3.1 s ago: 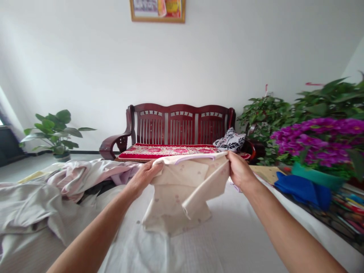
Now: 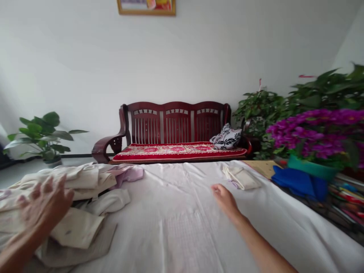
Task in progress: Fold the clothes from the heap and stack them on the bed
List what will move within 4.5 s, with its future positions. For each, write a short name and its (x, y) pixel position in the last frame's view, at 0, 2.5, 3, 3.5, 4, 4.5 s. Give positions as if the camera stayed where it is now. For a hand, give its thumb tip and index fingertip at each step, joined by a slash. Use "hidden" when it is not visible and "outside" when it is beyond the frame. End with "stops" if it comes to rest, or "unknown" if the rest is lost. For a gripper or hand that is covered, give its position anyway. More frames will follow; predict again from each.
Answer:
cream dotted baby shirt: (71, 199) (79, 200) stops
cream patterned shirt with purple collar: (241, 178) (150, 222) (191, 210) (101, 214) (18, 213) (15, 210)
left hand: (77, 189)/(76, 177) (118, 168)/(124, 162) (155, 223)/(159, 189) (85, 191)/(86, 191) (58, 193)/(45, 189) (58, 202)/(53, 193)
right hand: (216, 193)/(211, 188) (180, 212)/(178, 207) (187, 182)/(180, 177) (200, 188)/(197, 188) (210, 201)/(207, 199) (211, 202)/(208, 201)

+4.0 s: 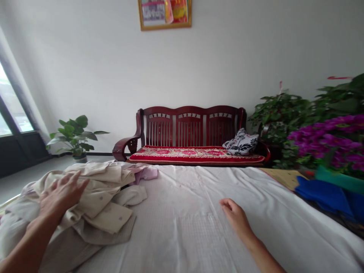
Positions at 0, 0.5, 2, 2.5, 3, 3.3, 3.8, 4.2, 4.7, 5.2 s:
cream dotted baby shirt: (105, 199) (105, 199) (105, 199) (105, 199) (105, 199) (105, 199) (105, 199) (105, 199) (103, 177) (125, 205)
cream patterned shirt with purple collar: (65, 196) (63, 193) hidden hidden (65, 188) (66, 188) (65, 189) (69, 190) (123, 162) (168, 208)
left hand: (92, 183)/(82, 179) (92, 190)/(88, 183) unknown

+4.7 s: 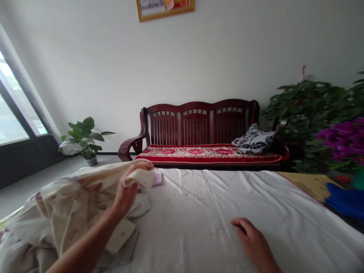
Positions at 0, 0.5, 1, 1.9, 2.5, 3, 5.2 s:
cream dotted baby shirt: (85, 212) (124, 226) (122, 231) (128, 247) (109, 231) (82, 209) (82, 209)
cream patterned shirt with purple collar: (117, 182) (172, 228) (173, 229) (216, 217) (216, 221) (215, 221) (212, 234)
left hand: (154, 185)/(163, 179) (171, 251)/(187, 228) (156, 247)/(162, 239) (131, 247)/(135, 237) unknown
right hand: (237, 226)/(232, 225) (237, 227)/(231, 226) (206, 233)/(199, 217) (260, 192)/(257, 196) (253, 210)/(251, 208) (244, 213)/(244, 205) (274, 208)/(275, 215)

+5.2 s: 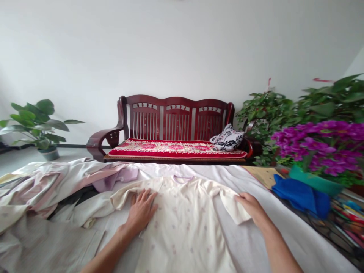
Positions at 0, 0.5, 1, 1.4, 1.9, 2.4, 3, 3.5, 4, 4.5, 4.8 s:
cream patterned shirt with purple collar: (183, 224) (184, 222) (185, 222) (185, 225) (187, 221) (186, 219) (184, 211) (182, 213) (180, 218) stops
left hand: (154, 204)/(157, 194) (154, 205)/(157, 194) (139, 208)/(144, 197) (109, 202)/(117, 200) (145, 213)/(155, 208) (138, 184)/(142, 183) (132, 181)/(129, 183) (123, 185)/(123, 186) (100, 201)/(113, 182) (101, 188)/(108, 183) (111, 185)/(117, 179)
right hand: (236, 196)/(237, 201) (229, 184)/(228, 179) (219, 197)/(217, 189) (222, 194)/(224, 188) (251, 193)/(254, 194) (220, 179)/(217, 179) (198, 173)/(197, 174) (180, 197)/(178, 186) (178, 201)/(177, 190) stops

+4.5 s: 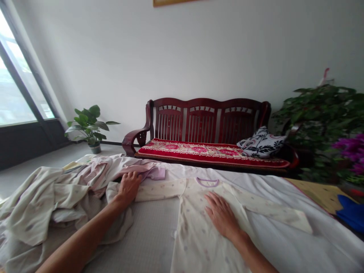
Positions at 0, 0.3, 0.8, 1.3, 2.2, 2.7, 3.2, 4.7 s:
cream patterned shirt with purple collar: (209, 226) (209, 226) (209, 226) (209, 226) (215, 232) (215, 233) (218, 236) (212, 233)
left hand: (137, 182)/(141, 178) (143, 181)/(148, 175) (142, 182)/(146, 174) (126, 193)/(134, 191) (188, 228)/(194, 215) (184, 246)/(196, 234) (191, 255)/(201, 253) (167, 265)/(178, 246)
right hand: (208, 207)/(205, 196) (208, 207)/(206, 196) (208, 207)/(205, 196) (209, 207)/(206, 195) (254, 222)/(247, 222) (256, 235)/(256, 241) unknown

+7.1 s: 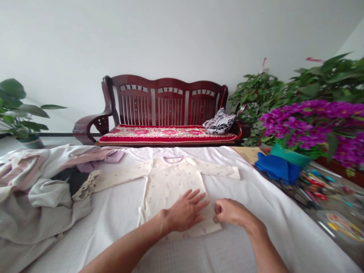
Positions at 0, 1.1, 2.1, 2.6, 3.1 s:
left hand: (203, 219)/(208, 203) (179, 191)/(180, 178) (177, 192)/(178, 180) (176, 192)/(178, 180) unknown
right hand: (218, 221)/(218, 216) (196, 164)/(196, 159) (231, 169)/(231, 164) (236, 169)/(238, 171) (236, 170)/(239, 170)

